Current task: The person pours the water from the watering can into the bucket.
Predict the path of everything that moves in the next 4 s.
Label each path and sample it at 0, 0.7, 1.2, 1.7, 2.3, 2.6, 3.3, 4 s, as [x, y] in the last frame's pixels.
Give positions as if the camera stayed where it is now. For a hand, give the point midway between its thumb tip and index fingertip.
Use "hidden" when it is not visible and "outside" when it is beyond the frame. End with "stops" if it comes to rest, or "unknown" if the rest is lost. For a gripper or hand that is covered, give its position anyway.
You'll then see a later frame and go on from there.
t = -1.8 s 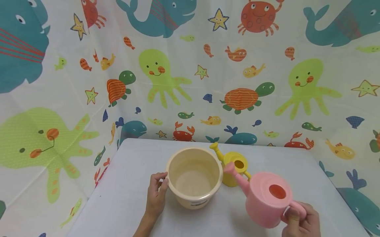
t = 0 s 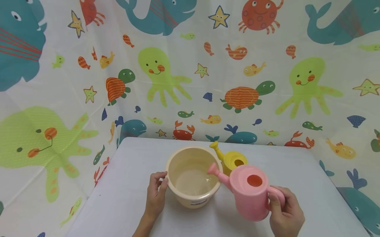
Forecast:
pink watering can: [251, 192] [250, 190] [250, 189] [250, 189] [250, 189] [249, 189] [249, 187] [246, 184]
right hand: [269, 189] [268, 186] [268, 183] [267, 182] [266, 181] [266, 181] [264, 180] [261, 176]

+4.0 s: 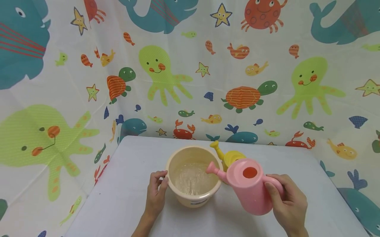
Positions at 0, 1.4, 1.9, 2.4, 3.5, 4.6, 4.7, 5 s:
pink watering can: [249, 186] [247, 180] [249, 182] [251, 185] [258, 186] [251, 187] stops

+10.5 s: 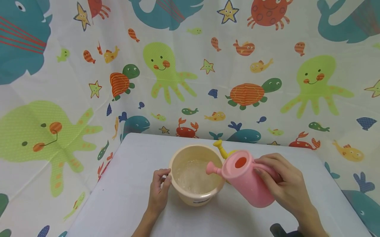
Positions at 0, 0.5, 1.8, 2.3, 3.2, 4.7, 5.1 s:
pink watering can: [246, 178] [246, 178] [245, 169] [241, 176] [238, 182] [233, 170] [233, 170]
left hand: [167, 175] [166, 175] [168, 169] [165, 172] [161, 176] [164, 166] [164, 167]
right hand: [253, 168] [253, 168] [250, 160] [246, 165] [244, 171] [238, 160] [237, 160]

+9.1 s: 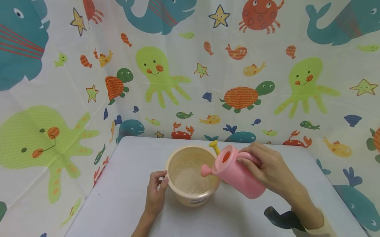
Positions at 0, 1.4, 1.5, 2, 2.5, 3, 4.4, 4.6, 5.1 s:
right hand: [237, 160] [236, 160] [235, 160] [235, 161] [235, 161] [234, 161] [231, 161] [229, 162] [224, 163]

